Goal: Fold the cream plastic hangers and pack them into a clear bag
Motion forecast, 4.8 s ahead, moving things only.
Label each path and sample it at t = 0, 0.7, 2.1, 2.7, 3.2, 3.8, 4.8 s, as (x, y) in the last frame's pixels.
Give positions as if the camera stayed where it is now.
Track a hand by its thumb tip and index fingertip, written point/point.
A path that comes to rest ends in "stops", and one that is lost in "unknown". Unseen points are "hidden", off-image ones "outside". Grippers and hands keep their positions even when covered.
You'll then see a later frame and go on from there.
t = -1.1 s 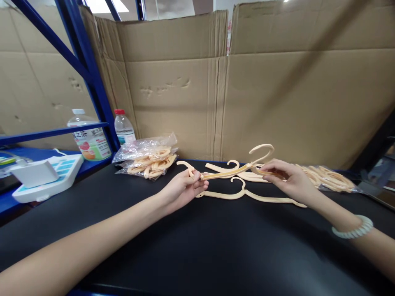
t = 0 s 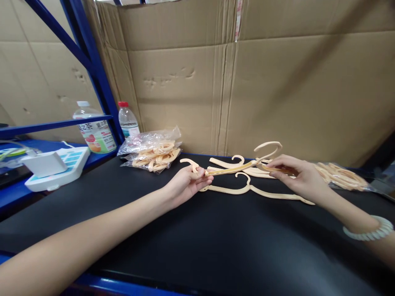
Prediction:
cream plastic hanger: (254, 162) (255, 163) (247, 163) (248, 188) stops
left hand: (205, 175)/(201, 173) (204, 181)/(200, 175) (238, 234)/(252, 234) (231, 226)/(241, 218) (218, 200)/(227, 192) (217, 190)/(223, 190) (232, 224)/(246, 227)
right hand: (270, 171)/(267, 169) (267, 173)/(265, 171) (269, 180)/(267, 181) (277, 201)/(277, 204) (282, 202)/(272, 191) (284, 199)/(281, 194) unknown

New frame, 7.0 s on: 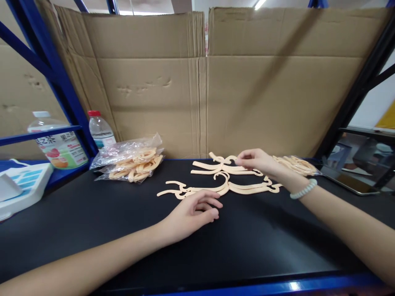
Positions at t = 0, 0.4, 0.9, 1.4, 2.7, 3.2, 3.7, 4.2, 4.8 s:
cream plastic hanger: (222, 170) (222, 170) (222, 170) (225, 152) (237, 164) (238, 168) (228, 163) (231, 152) (228, 188)
small cream hanger end piece: (223, 160) (200, 194) (185, 190) (185, 166) (180, 173) (182, 174) (171, 174) (174, 165) (168, 201)
left hand: (219, 211)/(220, 199) (211, 192)/(204, 196) (204, 192)/(206, 188) (194, 173)/(197, 178) (196, 177)/(191, 181) (195, 183)/(188, 184) (188, 181)/(182, 181) (197, 185)/(197, 187) (215, 233)/(219, 229)
right hand: (235, 162)/(238, 165) (219, 185)/(222, 190) (240, 172)/(239, 174) (241, 164)/(242, 164) (251, 171)/(250, 170) (251, 172)/(249, 171) (246, 176)/(243, 174) (248, 170)/(246, 169) (250, 199)/(250, 199)

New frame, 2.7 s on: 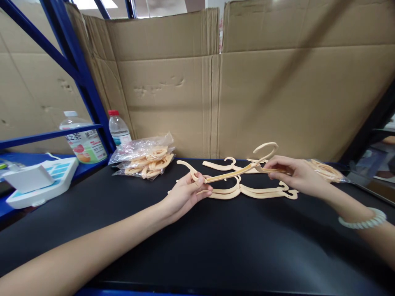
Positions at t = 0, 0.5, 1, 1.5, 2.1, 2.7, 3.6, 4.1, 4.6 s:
cream plastic hanger: (252, 165) (253, 169) (242, 164) (246, 152) (241, 190) stops
small cream hanger end piece: (192, 171) (193, 173) (182, 172) (186, 163) (180, 199) (185, 196) (187, 189) stops
left hand: (208, 176)/(202, 180) (206, 183)/(200, 183) (199, 180)/(193, 180) (208, 185)/(208, 187) (227, 236)/(231, 232) (227, 231)/(232, 224) (227, 230)/(234, 221) (225, 224)/(222, 231) (221, 219)/(221, 224)
right hand: (267, 173)/(266, 172) (266, 174)/(265, 173) (261, 178)/(258, 176) (264, 172)/(261, 171) (265, 203)/(265, 203) (273, 199)/(269, 200) (269, 195)/(267, 195) (264, 186)/(265, 188) (269, 176)/(269, 178)

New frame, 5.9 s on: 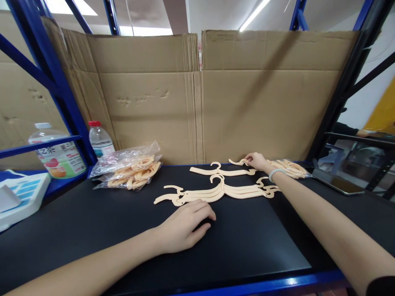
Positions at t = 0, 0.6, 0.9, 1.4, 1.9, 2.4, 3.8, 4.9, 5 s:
cream plastic hanger: (218, 172) (218, 172) (218, 172) (218, 171) (227, 156) (238, 168) (231, 168) (227, 190) (227, 194)
small cream hanger end piece: (239, 163) (192, 195) (187, 193) (177, 181) (169, 173) (178, 173) (171, 178) (174, 197) (175, 198)
left hand: (207, 225)/(215, 224) (207, 200)/(207, 187) (203, 194)/(205, 198) (190, 181)/(188, 190) (188, 177)/(184, 178) (191, 179)/(186, 182) (189, 183)/(185, 185) (215, 239)/(223, 230) (216, 239)/(223, 228)
right hand: (244, 160)/(245, 160) (207, 193)/(208, 190) (214, 176)/(214, 181) (230, 175)/(231, 177) (238, 168)/(233, 162) (248, 174)/(241, 173) (244, 180)/(237, 176) (244, 200)/(242, 202) (245, 200)/(243, 202)

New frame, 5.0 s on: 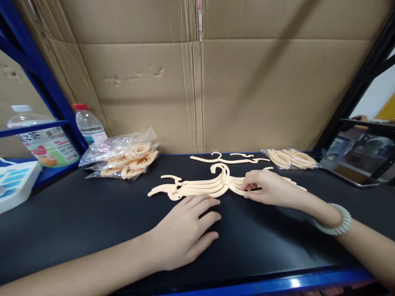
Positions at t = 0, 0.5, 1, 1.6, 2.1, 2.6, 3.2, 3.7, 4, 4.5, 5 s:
cream plastic hanger: (218, 160) (218, 160) (218, 160) (218, 160) (218, 160) (218, 160) (218, 160) (228, 149) (235, 152) (236, 160) (233, 164)
small cream hanger end piece: (242, 155) (242, 155) (242, 155) (243, 155) (239, 156) (196, 173) (178, 174) (156, 157) (163, 158) (169, 159) (167, 162)
left hand: (215, 234)/(223, 222) (215, 232)/(224, 219) (215, 233)/(224, 217) (215, 235)/(223, 225) (213, 234)/(224, 225) (206, 192)/(204, 188) (197, 182)/(189, 189) (182, 168)/(179, 169) (183, 167)/(179, 170) (185, 171)/(181, 173) (184, 176)/(178, 176)
right hand: (248, 192)/(246, 194) (249, 189)/(246, 190) (247, 187)/(247, 189) (256, 154)/(251, 154) (247, 157)/(247, 157) (208, 188)/(213, 186) (235, 161)/(234, 162) (248, 160)/(244, 158) (251, 164)/(245, 163) (252, 165)/(246, 165) (252, 169)/(244, 169)

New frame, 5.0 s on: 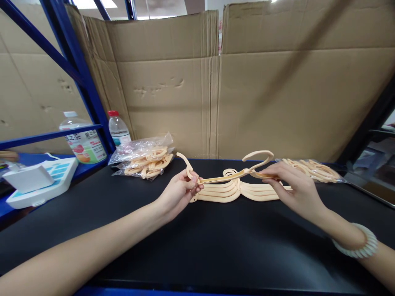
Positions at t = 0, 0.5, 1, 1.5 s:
cream plastic hanger: (248, 171) (244, 161) (254, 154) (245, 190)
small cream hanger end piece: (188, 165) (181, 169) (192, 166) (186, 204)
left hand: (200, 179)/(195, 179) (197, 178)/(195, 175) (220, 203)/(224, 205) (228, 235)/(236, 230)
right hand: (268, 177)/(260, 177) (264, 177)/(258, 176) (269, 172)/(268, 173) (269, 204)/(268, 204)

